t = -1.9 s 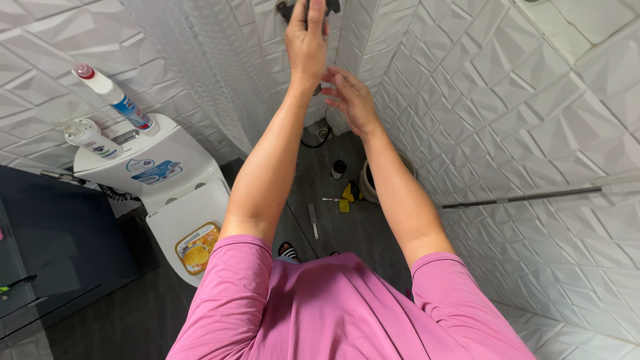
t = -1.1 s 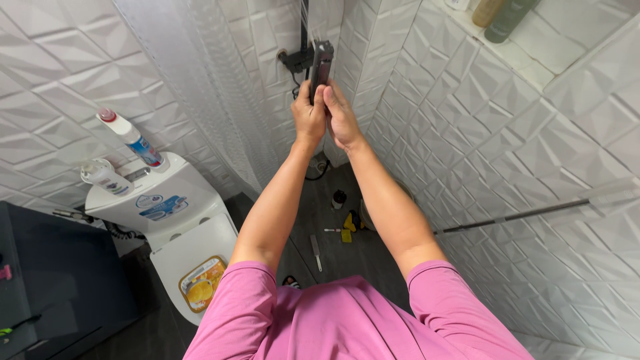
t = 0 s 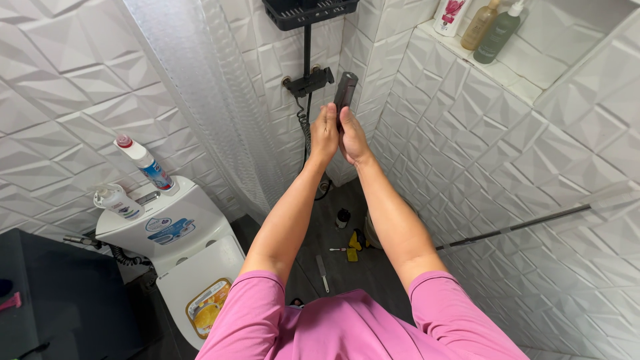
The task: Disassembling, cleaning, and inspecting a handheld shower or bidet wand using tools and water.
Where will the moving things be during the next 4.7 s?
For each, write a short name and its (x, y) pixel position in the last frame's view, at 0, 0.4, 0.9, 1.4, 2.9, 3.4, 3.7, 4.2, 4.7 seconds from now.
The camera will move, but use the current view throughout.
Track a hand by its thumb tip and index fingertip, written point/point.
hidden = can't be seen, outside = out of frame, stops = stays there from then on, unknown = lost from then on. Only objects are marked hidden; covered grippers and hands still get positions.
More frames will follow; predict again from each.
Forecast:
dark gray spray wand with coiled hose: (343, 102) (351, 88) (339, 75) (342, 51) (393, 78) (368, 83) (318, 114) (305, 118) (365, 74)
left hand: (332, 106)/(336, 107) (339, 94)/(344, 103) (328, 88)/(341, 113) (324, 107)/(332, 118) (368, 143)/(367, 137) (358, 145)/(359, 141) (348, 148)/(349, 138) (339, 148)/(341, 140) (339, 138)/(340, 133)
right hand: (345, 109)/(327, 107) (351, 92)/(330, 92) (346, 78)/(326, 95) (347, 50)/(328, 62) (404, 79)/(380, 86) (367, 90)/(358, 98) (309, 122)/(320, 112) (300, 122)/(313, 110) (371, 76)/(353, 84)

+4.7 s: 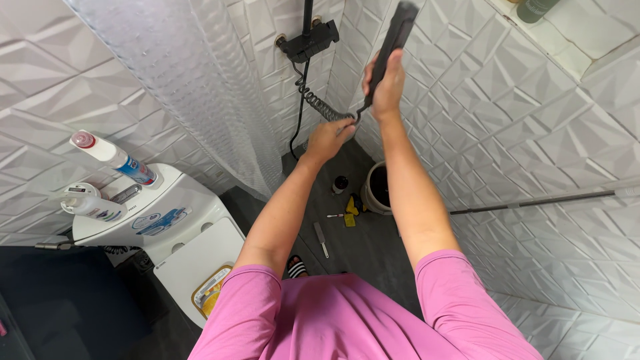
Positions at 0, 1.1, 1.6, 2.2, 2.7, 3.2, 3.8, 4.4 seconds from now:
dark gray spray wand with coiled hose: (390, 50) (365, 80) (380, 84) (366, 100) (368, 101) (376, 94) (365, 104) (348, 115)
left hand: (354, 129)/(353, 121) (365, 144)/(366, 137) (377, 149)/(377, 140) (377, 153)/(377, 148) (371, 153)/(372, 149) (367, 152)/(370, 149) (367, 155)/(368, 151) (365, 157)/(361, 153)
right hand: (400, 55)/(373, 63) (377, 78)/(361, 92) (392, 82)/(372, 98) (376, 102)/(366, 115) (381, 100)/(368, 113) (374, 102)/(365, 114) (371, 106)/(363, 120) (360, 116)/(357, 127)

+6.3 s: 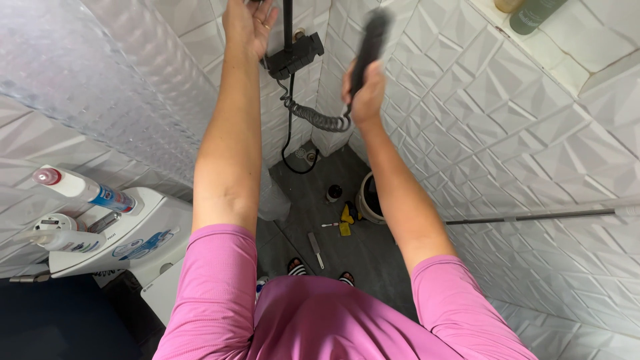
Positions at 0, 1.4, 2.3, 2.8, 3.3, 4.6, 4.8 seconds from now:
dark gray spray wand with coiled hose: (366, 58) (338, 97) (374, 56) (344, 74) (350, 89) (365, 105) (365, 105)
black faucet control knob: (317, 44) (317, 44) (317, 44) (317, 44) (317, 44) (337, 36) (339, 35)
left hand: outside (312, 106)/(305, 104) (365, 95)/(352, 72) (353, 78)/(348, 71) (356, 93)/(344, 91) (373, 107)/(362, 103) (373, 107)/(362, 104)
right hand: (372, 68)/(347, 78) (337, 113)/(351, 88) (383, 57)/(372, 72) (355, 68)/(346, 73) (343, 43)/(339, 35) (340, 18)/(337, 23) (343, 16)/(335, 20)

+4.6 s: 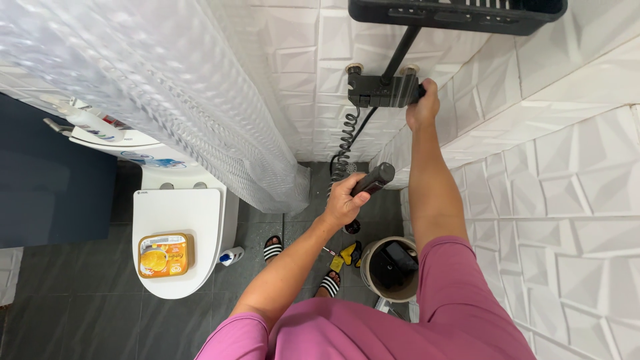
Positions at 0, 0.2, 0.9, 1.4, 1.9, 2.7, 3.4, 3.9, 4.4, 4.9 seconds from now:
dark gray spray wand with coiled hose: (366, 185) (366, 185) (368, 187) (364, 191) (367, 191) (371, 192) (363, 184) (371, 197) stops
black faucet control knob: (419, 91) (418, 93) (416, 93) (409, 81) (409, 84) (408, 83) (408, 83) (411, 84) (409, 87) (404, 81)
left hand: (368, 194)/(369, 179) (368, 195)/(369, 179) (369, 198)/(369, 183) (366, 201)/(364, 186) (368, 201)/(367, 186) (372, 201)/(370, 189) (368, 196)/(365, 186) (372, 208)/(372, 194) (370, 206)/(370, 193) (366, 208)/(365, 195)
right hand: (429, 78)/(423, 80) (430, 79)/(421, 78) (429, 77)/(416, 82) (430, 83)/(423, 80) (419, 73)/(411, 70) (437, 82)/(420, 77) (428, 86)/(417, 85) (423, 69)/(413, 68) (422, 69)/(412, 71) (433, 69)/(432, 67)

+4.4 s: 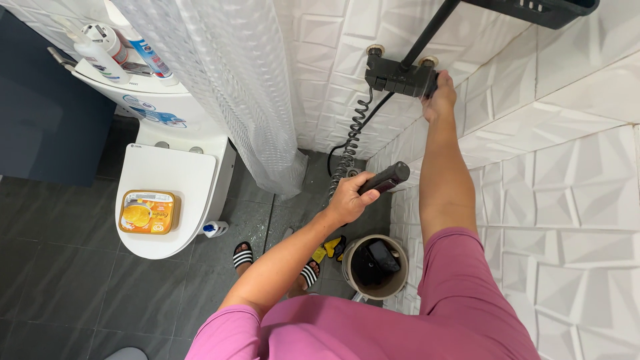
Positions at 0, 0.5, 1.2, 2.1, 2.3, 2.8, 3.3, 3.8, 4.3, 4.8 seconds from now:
dark gray spray wand with coiled hose: (379, 182) (376, 183) (337, 166) (350, 195) (350, 194) (321, 204) (304, 131) (333, 13) (435, 101) (473, 53)
left hand: (379, 193)/(379, 181) (374, 195)/(374, 182) (338, 178)/(338, 167) (343, 203)/(347, 197) (340, 203)/(340, 191) (344, 75)/(361, 59) outside outside outside outside
right hand: (448, 68)/(437, 70) (458, 71)/(457, 69) (390, 132)/(389, 122) (351, 211)/(337, 193) (349, 212)/(335, 197) (322, 226)/(330, 198) (300, 143)/(321, 128) (342, 24)/(340, 44) (445, 107)/(422, 98) (486, 59)/(453, 58)

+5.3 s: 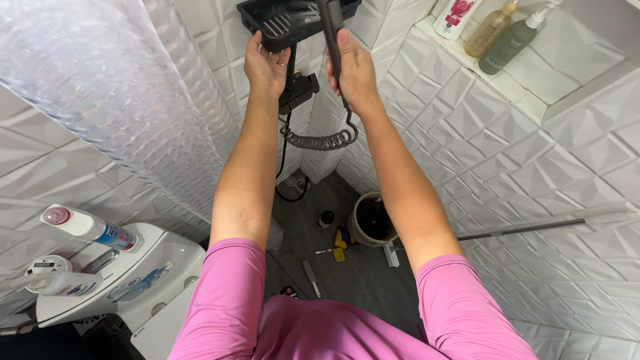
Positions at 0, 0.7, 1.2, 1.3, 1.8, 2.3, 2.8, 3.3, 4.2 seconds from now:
dark gray spray wand with coiled hose: (334, 42) (308, 103) (299, 143) (307, 130) (367, 85) (374, 61) (371, 77) (331, 150) (348, 143)
left hand: (255, 32)/(266, 31) (254, 39)/(265, 32) (247, 62)/(249, 54) (247, 65)/(249, 56) (262, 67)/(259, 57) (278, 58)/(278, 47) (280, 65)/(275, 54) (271, 82)/(268, 73) (269, 89)/(267, 81)
right hand: (345, 34)/(324, 59) (318, 109)/(315, 105) (296, 155)/(302, 131) (303, 146)/(309, 124) (379, 96)/(358, 88) (401, 67)/(364, 66) (389, 83)/(358, 85) (341, 155)/(326, 155) (352, 153)/(339, 151)

